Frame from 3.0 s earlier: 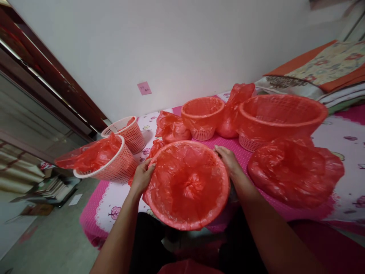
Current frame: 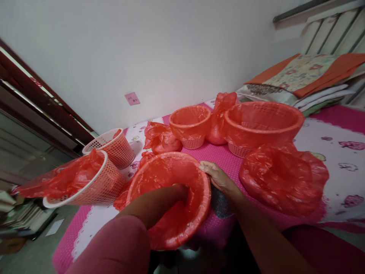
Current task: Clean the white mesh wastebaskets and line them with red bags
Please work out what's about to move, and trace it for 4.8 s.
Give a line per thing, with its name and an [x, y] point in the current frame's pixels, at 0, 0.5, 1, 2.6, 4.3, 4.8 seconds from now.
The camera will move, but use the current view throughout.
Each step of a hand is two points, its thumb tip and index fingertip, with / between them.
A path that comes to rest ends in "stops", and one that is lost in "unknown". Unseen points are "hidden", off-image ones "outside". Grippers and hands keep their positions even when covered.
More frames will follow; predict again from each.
white mesh wastebasket lined with a red bag: [169, 199] [168, 199] [174, 198] [177, 194] [172, 189] [167, 177]
right hand: [198, 167]/[203, 172] [198, 167]/[204, 172] [198, 167]/[200, 170] [202, 170]/[194, 165] unknown

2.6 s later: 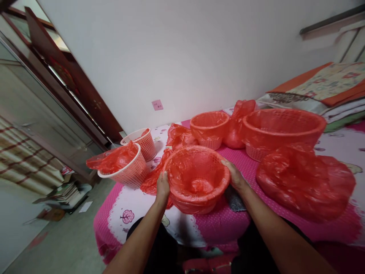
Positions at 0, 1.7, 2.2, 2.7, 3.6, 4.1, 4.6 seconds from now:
white mesh wastebasket lined with a red bag: [196, 180] [192, 177] [187, 167] [194, 170] [193, 169] [195, 169] [191, 168]
left hand: [167, 170]/[170, 174] [168, 164]/[168, 164] [164, 159]/[165, 160] [166, 173]/[168, 176] [177, 188]/[174, 186] [169, 175]/[169, 173] unknown

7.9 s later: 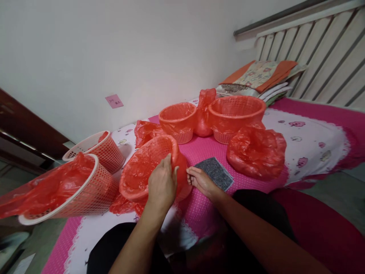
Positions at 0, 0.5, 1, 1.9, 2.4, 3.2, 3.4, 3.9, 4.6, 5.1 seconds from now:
white mesh wastebasket lined with a red bag: [154, 170] [163, 167] [160, 167] [162, 169] [163, 169] [160, 171] [152, 173] [161, 166] [164, 162] [162, 163]
left hand: [175, 167]/[171, 157] [160, 164]/[163, 167] [156, 165]/[159, 166] [146, 166]/[151, 166] [139, 167]/[144, 166] [157, 178]/[154, 156] [172, 174]/[168, 161] [166, 172]/[169, 169] [153, 171]/[158, 170] [158, 177]/[162, 162]
right hand: [185, 171]/[188, 174] [187, 170]/[192, 172] [180, 177]/[185, 180] [185, 170]/[189, 172] [191, 162]/[191, 169] [185, 171]/[188, 172] [185, 174]/[186, 174] [188, 167]/[190, 167] stops

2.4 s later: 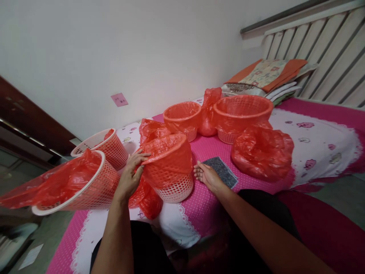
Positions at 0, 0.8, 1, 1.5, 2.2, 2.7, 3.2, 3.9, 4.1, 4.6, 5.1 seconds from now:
white mesh wastebasket lined with a red bag: [168, 167] [165, 168] [157, 170] [166, 164] [169, 160] [167, 161] [163, 162] [166, 163] [165, 163] [162, 162] [162, 162]
left hand: [145, 164]/[149, 163] [163, 175]/[160, 153] [177, 171]/[174, 159] [172, 169]/[175, 167] [159, 169]/[164, 167] [163, 174]/[167, 160] [170, 168]/[172, 172] [170, 173]/[172, 177] [170, 172]/[171, 177] [166, 170]/[167, 175] [166, 170]/[167, 176]
right hand: [195, 161]/[195, 167] [190, 169]/[192, 171] [189, 172]/[191, 173] [193, 165]/[194, 166] [193, 167]/[196, 168] [191, 168]/[192, 167] [192, 167]/[192, 170] [197, 162]/[198, 165] [194, 164]/[194, 168] [189, 170]/[188, 173] [187, 178]/[188, 181]

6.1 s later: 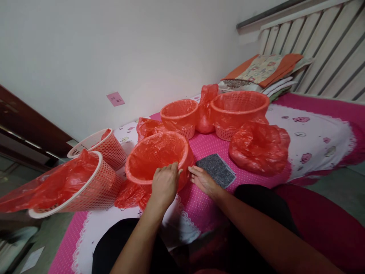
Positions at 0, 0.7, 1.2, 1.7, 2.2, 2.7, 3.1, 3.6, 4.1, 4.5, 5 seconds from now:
left hand: [179, 170]/[177, 169] [175, 171]/[175, 175] [181, 174]/[176, 177] [163, 177]/[161, 173] [177, 172]/[177, 175] [171, 171]/[172, 175] [171, 171]/[171, 175] [171, 170]/[171, 175] [176, 171]/[171, 174] [172, 171]/[171, 175] [172, 171]/[171, 176]
right hand: [188, 168]/[189, 170] [187, 172]/[188, 172] [192, 163]/[191, 166] [189, 168]/[189, 172] [189, 167]/[191, 169] [188, 167]/[187, 168] [192, 164]/[191, 170] [181, 185]/[183, 183] [179, 189]/[181, 186] [186, 175]/[187, 176] [187, 175]/[189, 176]

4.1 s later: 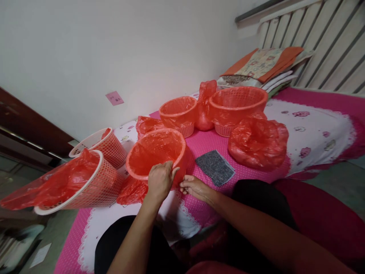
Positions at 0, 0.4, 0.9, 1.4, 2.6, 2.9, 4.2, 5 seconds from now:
left hand: [175, 167]/[171, 171] [171, 167]/[170, 172] [172, 168]/[170, 172] [169, 169]/[168, 174] [181, 155]/[178, 158] [175, 160]/[172, 163] [174, 165]/[171, 168] [170, 181]/[172, 185]
right hand: [178, 185]/[180, 183] [186, 171]/[186, 173] [186, 172]/[188, 172] unknown

